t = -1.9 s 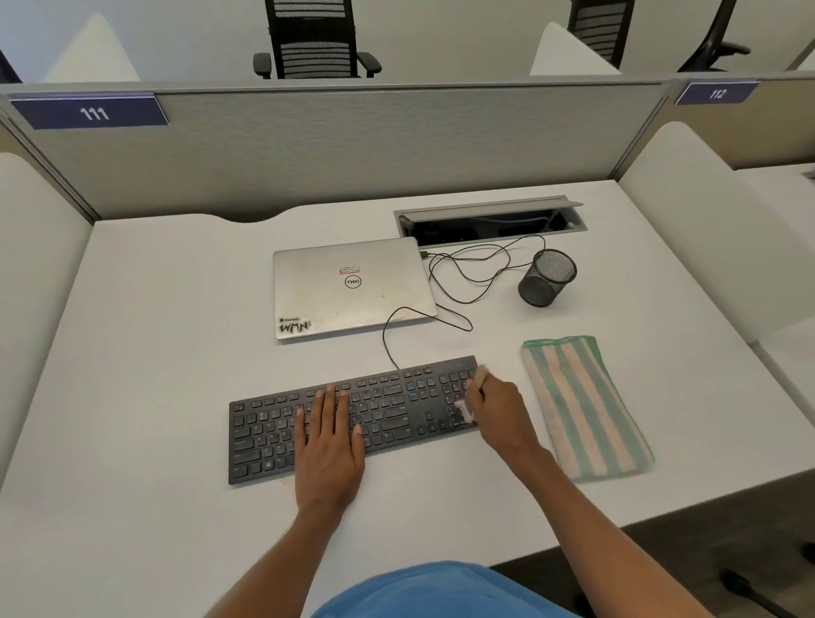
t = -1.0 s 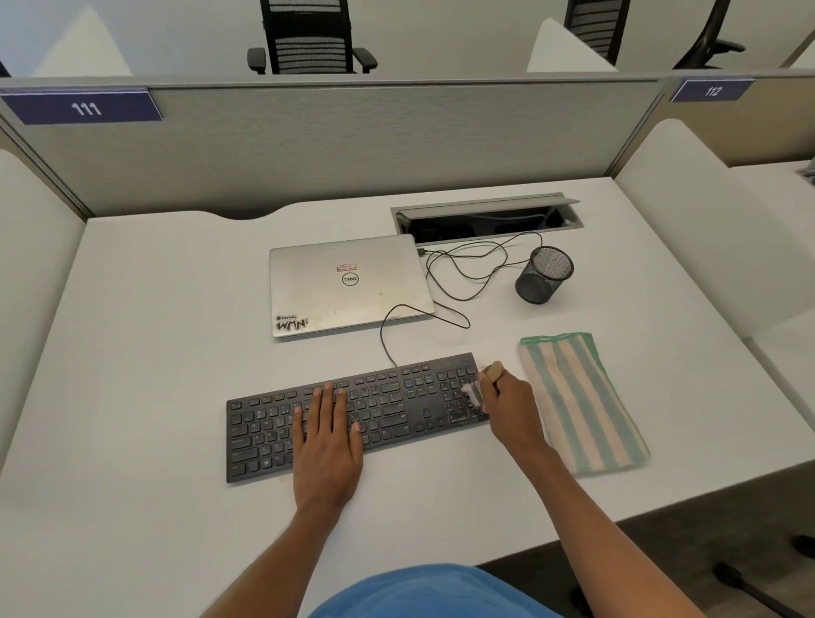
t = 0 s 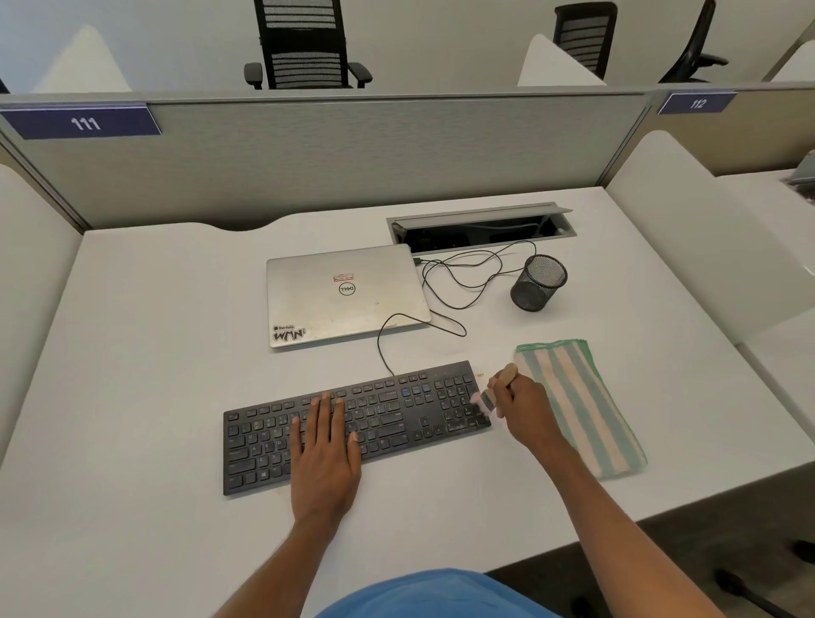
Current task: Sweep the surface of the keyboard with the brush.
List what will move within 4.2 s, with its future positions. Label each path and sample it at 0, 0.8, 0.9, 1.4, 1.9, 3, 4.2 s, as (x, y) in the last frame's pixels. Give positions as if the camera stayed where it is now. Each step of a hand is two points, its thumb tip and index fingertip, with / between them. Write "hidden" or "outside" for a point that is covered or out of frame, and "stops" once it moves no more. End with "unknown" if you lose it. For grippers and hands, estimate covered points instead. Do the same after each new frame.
small wooden-handled paintbrush: (493, 390) (457, 390) (437, 396) (456, 388) (468, 387) (459, 389) (497, 391)
right hand: (497, 380)/(496, 401) (457, 384)/(467, 402) (439, 393)/(447, 409) (456, 381)/(446, 387) (461, 386)/(451, 389) (456, 387)/(456, 397) (503, 383)/(502, 407)

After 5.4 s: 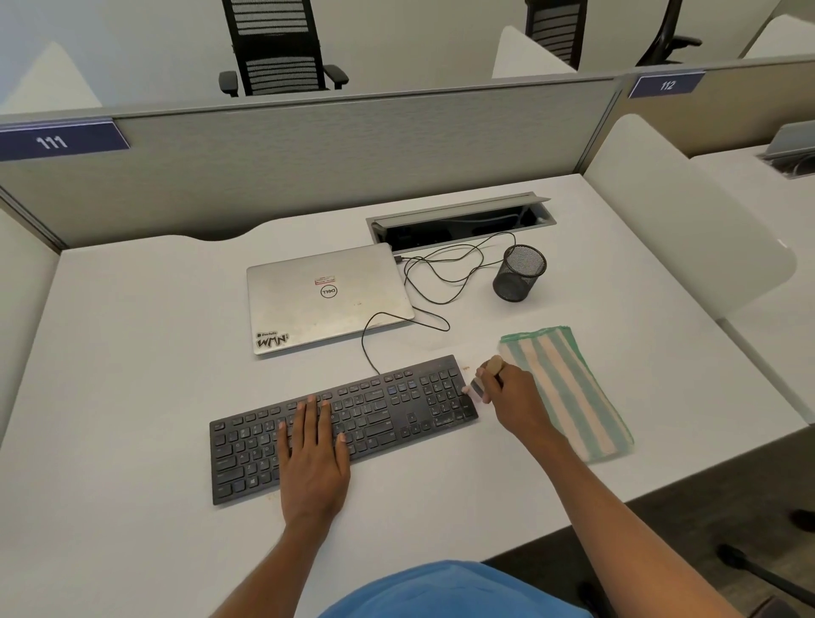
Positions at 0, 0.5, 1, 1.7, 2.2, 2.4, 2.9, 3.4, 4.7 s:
small wooden-handled paintbrush: (483, 378) (478, 375) (459, 346) (452, 359) (460, 376) (460, 377) (441, 384) (454, 390) (456, 392)
right hand: (487, 371)/(488, 389) (481, 367)/(483, 386) (460, 335)/(462, 356) (451, 348)/(457, 371) (458, 356)/(463, 388) (463, 360)/(467, 386) (439, 379)/(449, 397) (452, 374)/(458, 397) (455, 378)/(461, 396)

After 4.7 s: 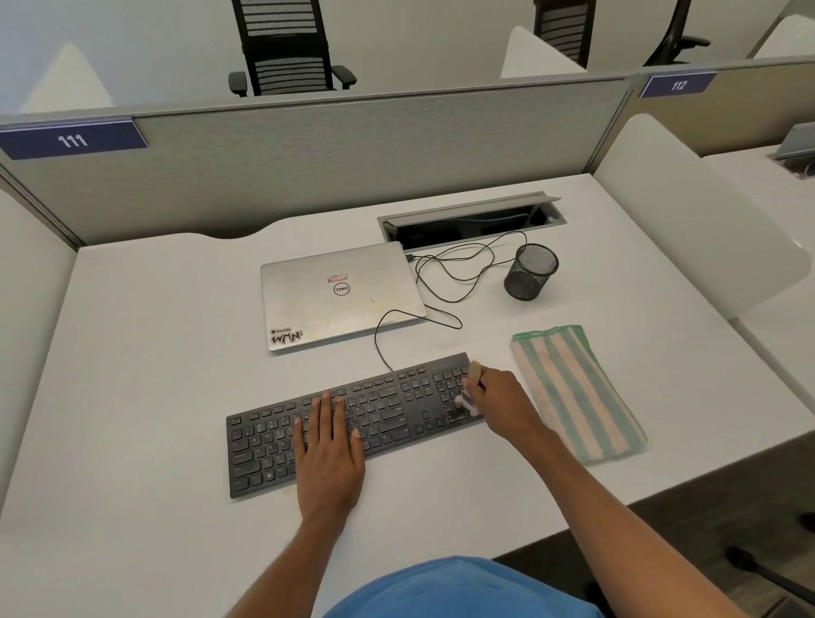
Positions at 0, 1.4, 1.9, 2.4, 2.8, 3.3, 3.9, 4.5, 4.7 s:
small wooden-handled paintbrush: (470, 389) (494, 383) (504, 388) (504, 386) (487, 382) (475, 382) (475, 385) (494, 398) (498, 407)
right hand: (469, 374)/(475, 393) (499, 374)/(505, 398) (510, 378)/(502, 399) (510, 381)/(502, 402) (492, 376)/(490, 396) (480, 372)/(480, 391) (478, 373)/(480, 393) (500, 391)/(495, 414) (501, 395)/(498, 423)

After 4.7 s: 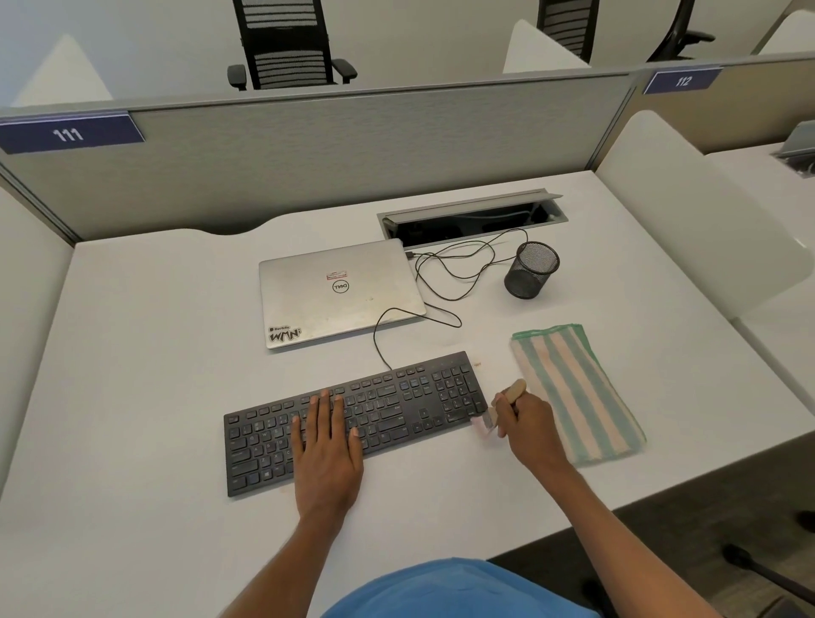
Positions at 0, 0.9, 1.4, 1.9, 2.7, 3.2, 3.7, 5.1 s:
small wooden-handled paintbrush: (499, 406) (488, 406) (487, 404) (489, 388) (476, 402) (456, 411) (460, 397) (506, 411)
right hand: (502, 394)/(498, 423) (492, 393)/(486, 418) (495, 391)/(485, 417) (493, 379)/(488, 399) (475, 387)/(475, 411) (454, 399)/(462, 425) (463, 383)/(458, 416) (508, 407)/(494, 416)

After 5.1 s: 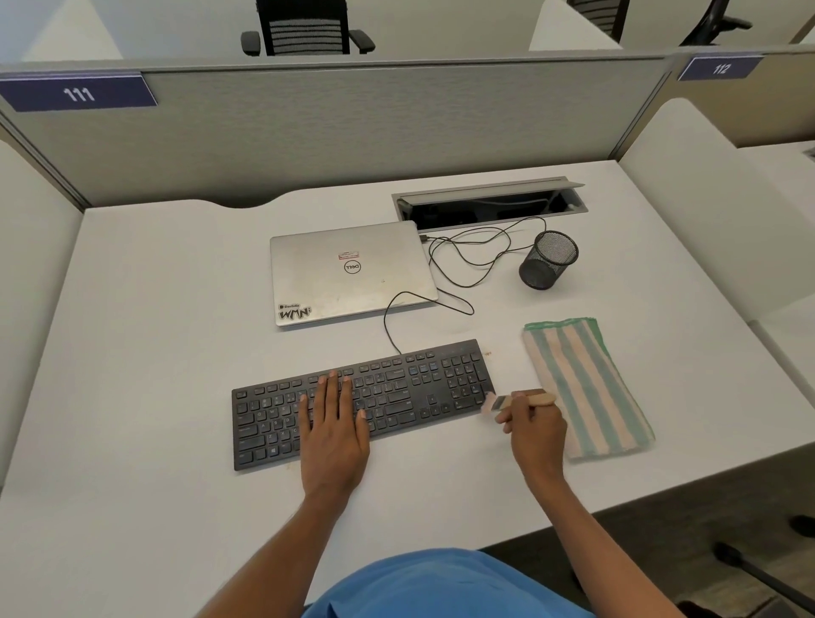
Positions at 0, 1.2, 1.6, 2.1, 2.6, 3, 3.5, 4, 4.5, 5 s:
small wooden-handled paintbrush: (516, 401) (497, 392) (503, 408) (459, 423) (413, 436) (377, 446) (355, 458) (328, 474) (360, 439) (374, 449)
left hand: (356, 412)/(340, 380) (356, 412)/(341, 380) (355, 413)/(341, 380) (354, 417)/(342, 383) (270, 442)/(259, 407) (245, 463)/(239, 423) (202, 478)/(188, 446) stops
right hand: (518, 398)/(503, 406) (496, 390)/(479, 404) (508, 406)/(495, 409) (466, 427)/(450, 434) (423, 441)/(409, 447) (385, 447)/(372, 458) (358, 461)/(349, 468) (343, 488)/(325, 476) (362, 431)/(363, 451) (378, 442)/(372, 460)

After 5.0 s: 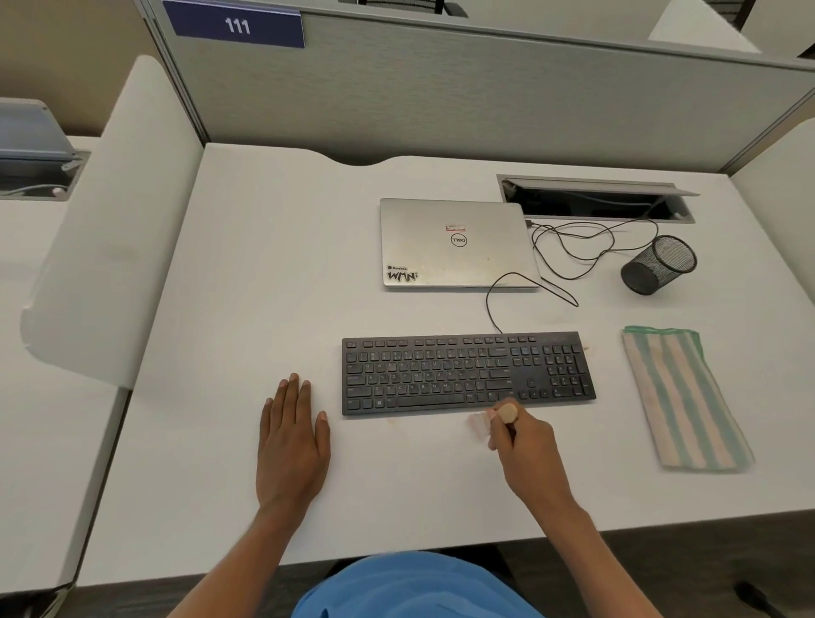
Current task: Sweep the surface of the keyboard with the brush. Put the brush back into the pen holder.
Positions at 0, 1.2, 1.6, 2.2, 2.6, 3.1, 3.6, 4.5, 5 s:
small wooden-handled paintbrush: (497, 418) (381, 418) (354, 418) (356, 422) (394, 412) (496, 386) (630, 365) (609, 311) (613, 308)
left hand: (315, 416)/(299, 386) (315, 416)/(300, 386) (313, 416)/(299, 387) (314, 416)/(300, 386) (314, 415)/(300, 387) (360, 400)/(344, 367) (473, 386)/(459, 354) (524, 368)/(508, 339) (521, 370)/(508, 339)
right hand: (501, 412)/(494, 428) (380, 425)/(381, 435) (351, 419)/(358, 432) (357, 422)/(359, 433) (392, 412)/(382, 409) (499, 392)/(495, 385) (639, 370)/(638, 363) (614, 333)/(608, 324) (607, 332)/(610, 326)

